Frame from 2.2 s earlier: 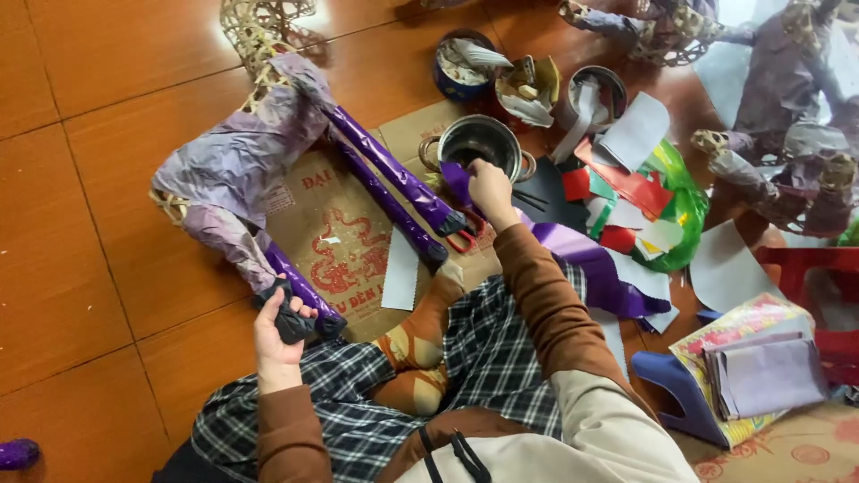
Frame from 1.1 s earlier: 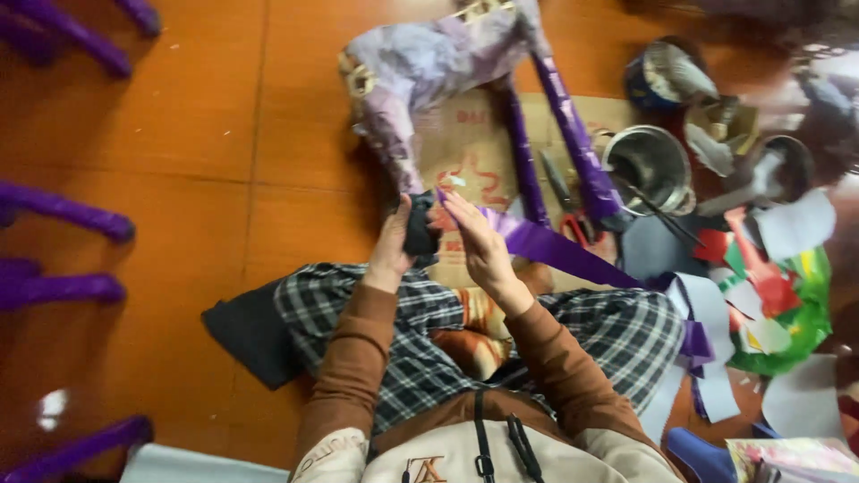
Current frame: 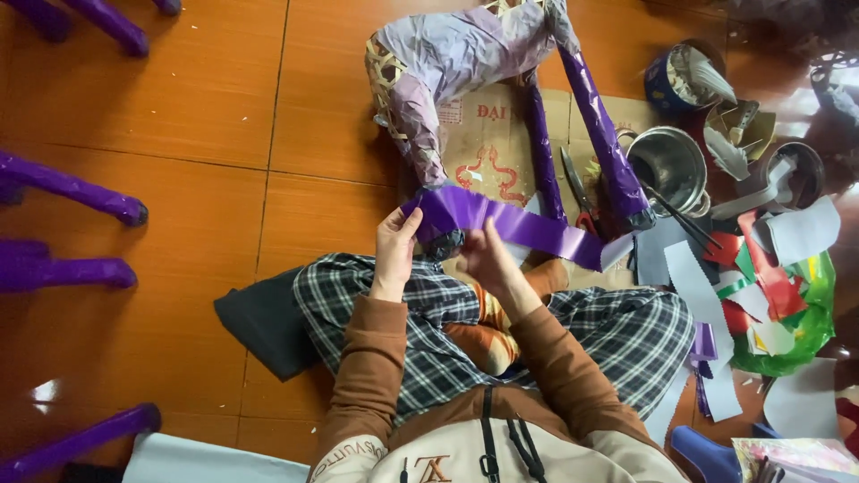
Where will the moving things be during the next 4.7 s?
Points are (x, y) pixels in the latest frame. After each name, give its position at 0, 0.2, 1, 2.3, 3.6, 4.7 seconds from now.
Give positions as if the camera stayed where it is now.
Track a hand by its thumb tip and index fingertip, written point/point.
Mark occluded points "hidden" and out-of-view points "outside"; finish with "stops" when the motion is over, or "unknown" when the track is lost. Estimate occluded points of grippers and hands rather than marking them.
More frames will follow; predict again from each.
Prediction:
glossy purple paper strip: (517, 223) (517, 218) (522, 220) (466, 139) (327, 223) (471, 129)
left hand: (424, 204)/(427, 204) (424, 202)/(426, 216) (439, 219)/(421, 201) (411, 204)/(447, 201) (400, 254)/(405, 257) (440, 194)/(427, 181)
right hand: (489, 219)/(459, 236) (480, 211)/(484, 213) (478, 214)/(483, 216) (419, 202)/(443, 159) (426, 176)/(410, 205) (455, 192)/(450, 199)

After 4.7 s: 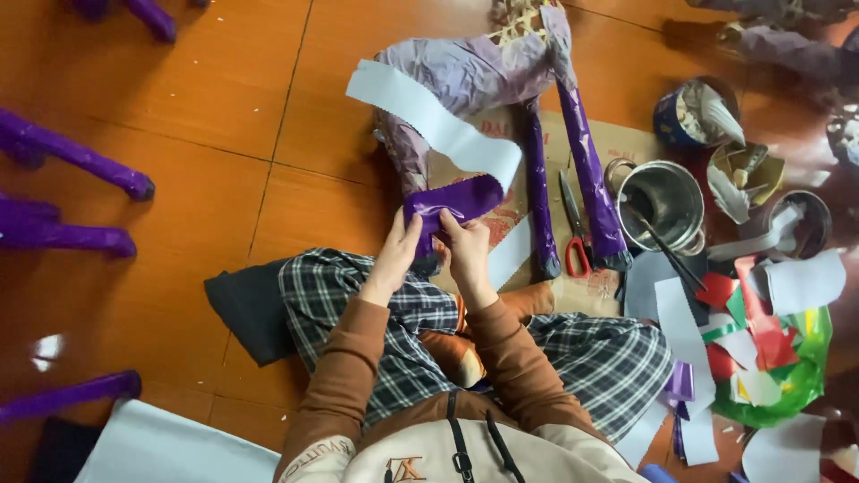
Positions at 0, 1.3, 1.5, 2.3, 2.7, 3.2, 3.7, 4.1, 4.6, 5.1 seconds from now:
paper-covered bamboo horse with purple legs: (463, 78) (458, 80) (460, 78) (439, 84) (457, 78) (452, 74) (455, 79) (446, 73) (446, 73) (452, 81)
glossy purple paper strip: (463, 150) (476, 219) (466, 208) (478, 79) (495, 168) (454, 173) (383, 185) (341, 94) (438, 142) (459, 161)
left hand: (423, 212)/(415, 196) (443, 235)/(411, 191) (453, 232)/(411, 186) (513, 145)/(525, 96) (440, 198)/(399, 176) (431, 205)/(403, 178) (442, 203)/(399, 171) (362, 102)/(321, 62) (403, 149)/(357, 124) (429, 170)/(429, 185)
right hand: (443, 210)/(438, 216) (416, 180)/(407, 198) (416, 174)/(407, 197) (419, 195)/(437, 188) (445, 184)/(443, 192) (429, 187)/(425, 174) (413, 158)/(402, 174) (392, 180)/(434, 136) (442, 148)/(441, 156) (506, 150)/(508, 148)

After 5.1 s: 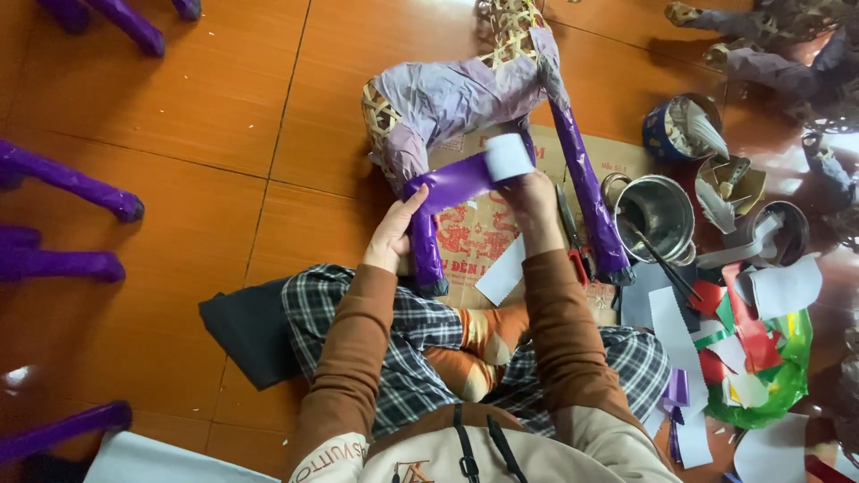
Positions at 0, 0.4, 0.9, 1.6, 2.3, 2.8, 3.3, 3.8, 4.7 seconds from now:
glossy purple paper strip: (463, 177) (448, 188) (445, 190) (445, 200) (451, 203) (386, 210) (363, 157) (426, 141) (429, 152)
left hand: (434, 187)/(433, 201) (435, 194)/(430, 204) (442, 211)/(431, 214) (443, 210)/(423, 202) (438, 218)/(406, 196) (449, 254)/(393, 204) (342, 134)/(283, 103) (393, 145)/(355, 124) (434, 200)/(429, 196)
right hand: (509, 167)/(510, 164) (413, 260)/(438, 234) (412, 261)/(438, 234) (469, 192)/(467, 198) (396, 181)/(418, 193) (401, 177)/(401, 194) (392, 166)/(398, 163) (431, 149)/(429, 167) (418, 266)/(444, 229)

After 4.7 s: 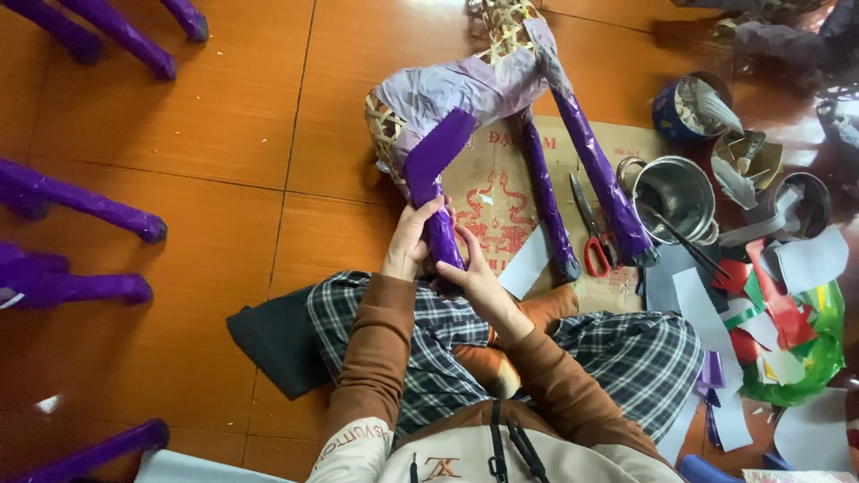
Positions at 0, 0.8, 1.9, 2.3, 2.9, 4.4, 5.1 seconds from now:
glossy purple paper strip: (436, 150) (457, 155) (440, 183) (438, 187) (436, 192) (425, 185) (423, 188)
left hand: (445, 197)/(439, 194) (460, 202)/(449, 194) (456, 197)/(449, 196) (451, 193)/(450, 187) (474, 222)/(456, 209) (402, 170)/(372, 152) (391, 158)/(364, 141)
right hand: (436, 262)/(457, 224) (450, 153)/(457, 156) (469, 178)/(460, 158) (403, 163)/(442, 164) (401, 158)/(409, 159) (411, 223)/(426, 185) (418, 199)/(417, 204)

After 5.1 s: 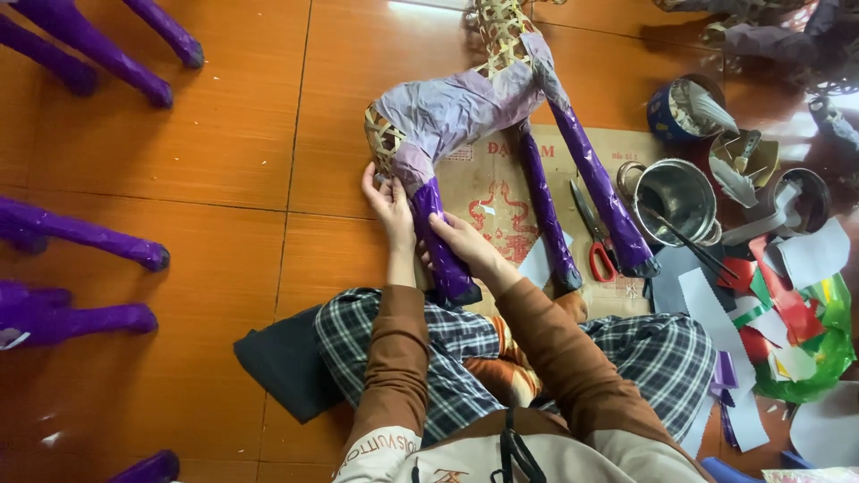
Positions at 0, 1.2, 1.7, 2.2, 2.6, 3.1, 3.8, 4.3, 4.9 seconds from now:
paper-covered bamboo horse with purple legs: (456, 110) (371, 37) (323, 42) (284, 82) stops
glossy purple paper strip: (425, 204) (455, 138) (396, 146) (392, 139) (392, 139) (392, 139) hidden hidden hidden
white-backed purple paper strip: (714, 327) (714, 327) (714, 327) (714, 327) (714, 327) (714, 327) (721, 334) (724, 339) (727, 344)
left hand: (392, 177)/(365, 160) (384, 273)/(326, 221) (370, 275)/(313, 243) (275, 305)/(290, 258) (473, 308)/(472, 308) (487, 307)/(474, 313) stops
right hand: (422, 216)/(419, 220) (498, 204)/(442, 219) (430, 267)/(424, 233) (496, 230)/(476, 217) (522, 305)/(514, 295) (554, 302)/(549, 291) (673, 281)/(686, 281) (684, 287)/(682, 281) (663, 279)/(662, 272)

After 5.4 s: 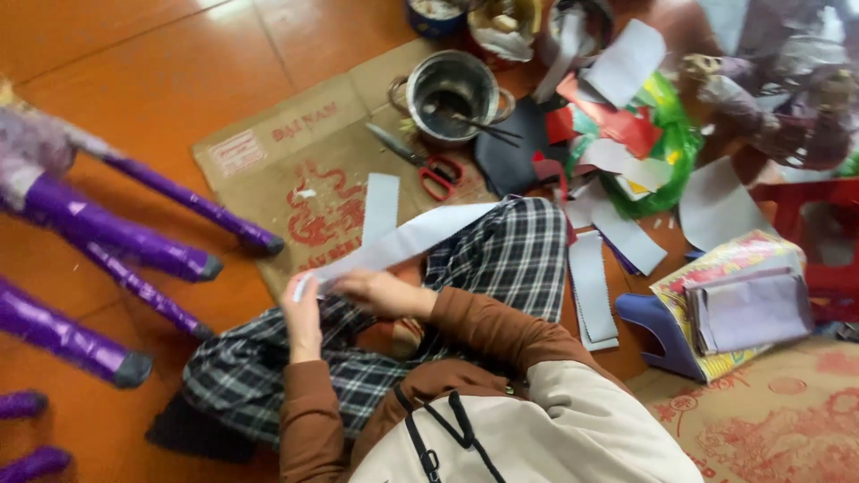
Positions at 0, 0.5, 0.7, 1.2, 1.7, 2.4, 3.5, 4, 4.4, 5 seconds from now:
white-backed purple paper strip: (396, 244) (292, 311) (275, 322) (342, 321) (332, 328) (317, 347) (288, 298) (275, 286) (285, 278) (285, 211)
left hand: (319, 276)/(313, 270) (207, 343)/(200, 337) (206, 364)/(170, 370) (361, 298)/(354, 293) (350, 309)/(351, 313) (332, 323)/(330, 339) (318, 317)/(311, 280) (301, 290)/(304, 295) (308, 282)/(310, 289) (338, 245)/(313, 228)
right hand: (344, 304)/(326, 294) (376, 261)/(375, 253) (357, 266)/(360, 266) (349, 301)/(351, 297) (345, 299)/(358, 305) (365, 270)/(374, 282) (316, 259)/(319, 269) (390, 407)/(387, 399) (360, 366)/(359, 349) (293, 197)/(309, 194)

